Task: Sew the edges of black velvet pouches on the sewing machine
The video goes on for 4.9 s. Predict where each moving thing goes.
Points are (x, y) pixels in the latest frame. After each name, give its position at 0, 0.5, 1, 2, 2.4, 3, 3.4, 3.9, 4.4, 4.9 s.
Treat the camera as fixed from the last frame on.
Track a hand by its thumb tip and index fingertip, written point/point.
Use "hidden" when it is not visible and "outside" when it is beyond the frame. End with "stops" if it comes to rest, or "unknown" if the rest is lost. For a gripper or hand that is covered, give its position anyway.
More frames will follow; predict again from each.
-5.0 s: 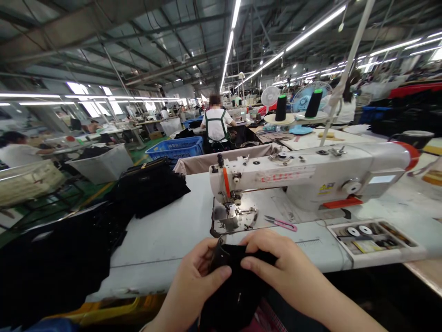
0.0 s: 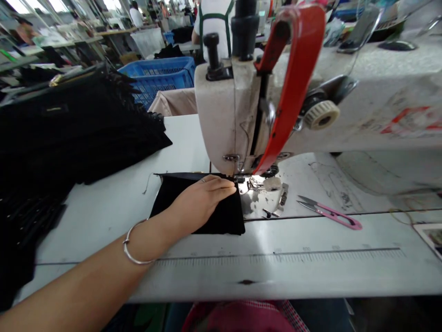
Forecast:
left hand: (220, 195)/(238, 192) (221, 195)/(237, 191) (220, 210)/(236, 198) (219, 220)/(237, 206) (221, 211)/(230, 207) (223, 223)/(244, 202) (220, 219)/(243, 200) (221, 218)/(243, 201) (225, 215)/(241, 195) (232, 210)/(244, 202)

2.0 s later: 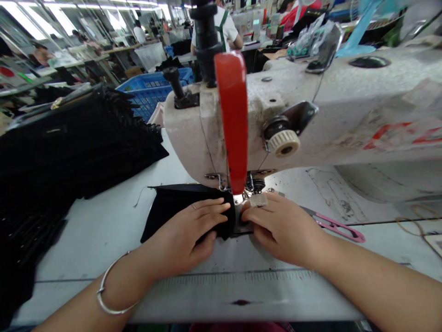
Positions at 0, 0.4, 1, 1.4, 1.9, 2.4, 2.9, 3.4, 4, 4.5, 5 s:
black velvet pouch: (188, 212) (190, 213) (191, 214) (191, 212) (190, 213) (189, 212) (189, 210) (190, 200) (192, 200) (191, 200) (188, 192)
left hand: (212, 233)/(231, 218) (215, 224)/(224, 219) (218, 236)/(239, 213) (216, 231)/(238, 211) (216, 230)/(238, 212) (220, 227)/(236, 206) (226, 223)/(239, 213) (225, 227)/(236, 219) (226, 221)/(235, 221) (223, 229)/(235, 228) (223, 217)/(234, 217)
right hand: (255, 224)/(241, 226) (253, 229)/(234, 223) (249, 208)/(237, 197) (246, 204)/(238, 197) (263, 179)/(263, 179) (266, 210)/(261, 201) (244, 244)/(238, 245) (248, 236)/(238, 237) (255, 232)/(247, 239) (253, 234)/(235, 232) (252, 230)/(234, 224)

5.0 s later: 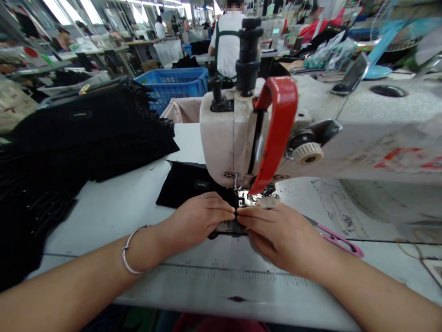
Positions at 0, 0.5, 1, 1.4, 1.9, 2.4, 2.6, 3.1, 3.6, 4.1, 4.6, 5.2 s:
black velvet pouch: (197, 187) (193, 174) (179, 192) (217, 255) (209, 251) (204, 248) (209, 255) (210, 249) (213, 247) (212, 248) (208, 251) (208, 251)
left hand: (227, 215)/(238, 217) (226, 194)/(235, 198) (227, 201)/(236, 202) (217, 211)/(234, 203) (192, 215)/(181, 212) (165, 241)/(176, 233) (175, 308)/(190, 278) (220, 310)/(234, 300) (229, 314)/(246, 308) (229, 316)/(242, 313) (180, 229)/(171, 203) (189, 236)/(187, 192)
right hand: (254, 232)/(236, 224) (248, 222)/(237, 207) (250, 221)/(238, 210) (250, 227)/(231, 213) (249, 234)/(244, 239) (236, 252)/(232, 241) (231, 305)/(226, 289) (252, 324)/(242, 310) (254, 331)/(242, 321) (257, 330)/(247, 321) outside/(236, 324) outside/(232, 323)

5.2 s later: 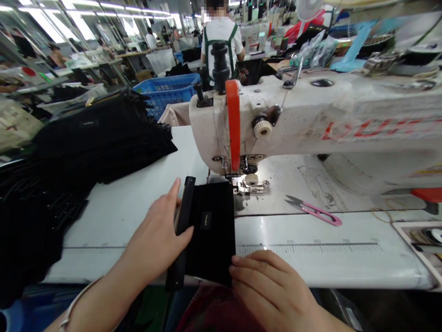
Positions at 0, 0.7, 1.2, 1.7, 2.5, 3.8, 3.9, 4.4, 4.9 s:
black velvet pouch: (207, 231) (208, 223) (208, 200) (207, 183) (200, 163) (190, 211) (191, 212) (194, 209) (197, 208)
left hand: (191, 222)/(186, 183) (226, 235)/(239, 218) (222, 250)/(235, 240) (220, 220)/(231, 221) (222, 188)/(231, 189) (219, 209)/(230, 195) (222, 214)/(234, 202) (231, 232)/(236, 211) (226, 231)/(235, 218)
right hand: (242, 288)/(231, 284) (240, 273)/(232, 276) (239, 247)/(230, 248) (237, 226)/(229, 225) (239, 207)/(230, 197) (244, 210)/(232, 205) (245, 212)/(232, 209) (247, 210)/(237, 212) (246, 214)/(233, 210)

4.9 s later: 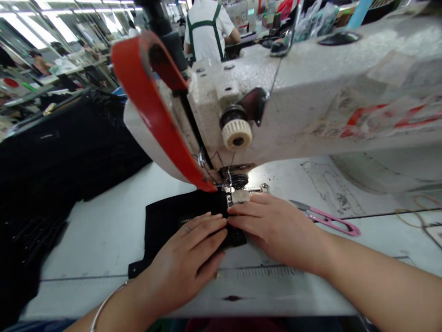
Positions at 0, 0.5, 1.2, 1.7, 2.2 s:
black velvet pouch: (184, 226) (185, 205) (185, 186) (187, 197) (187, 187)
left hand: (220, 251)/(230, 233) (217, 224)/(225, 208) (213, 211)/(220, 205) (221, 212)/(227, 210) (220, 199)/(225, 201)
right hand: (242, 227)/(228, 224) (247, 216)/(228, 207) (242, 204)/(251, 211) (235, 212)/(229, 211) (238, 204)/(230, 201)

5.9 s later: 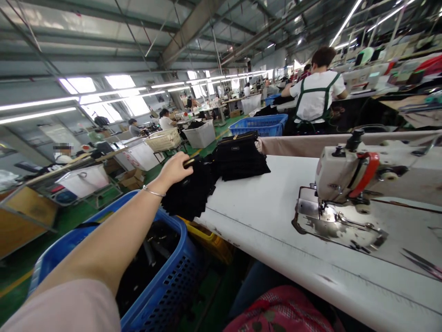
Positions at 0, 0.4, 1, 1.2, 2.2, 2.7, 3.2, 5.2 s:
black velvet pouch: (190, 184) (270, 261) (330, 310) (329, 313) (270, 239) (274, 234) (280, 232) (286, 212)
left hand: (191, 163)/(188, 161) (254, 227)/(257, 223) (299, 259)/(297, 248) (302, 263)/(300, 252) (296, 215)/(298, 218) (300, 211)/(302, 214) (312, 213)/(319, 217) (312, 220)/(323, 219)

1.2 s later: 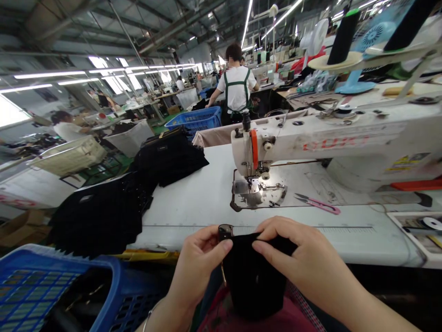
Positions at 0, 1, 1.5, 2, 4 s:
black velvet pouch: (254, 275) (215, 230) (219, 222) (220, 219) (226, 197)
left hand: (233, 241)/(233, 232) (233, 198)/(235, 199) (237, 192)/(239, 194) (242, 191)/(249, 192) (246, 196)/(254, 192)

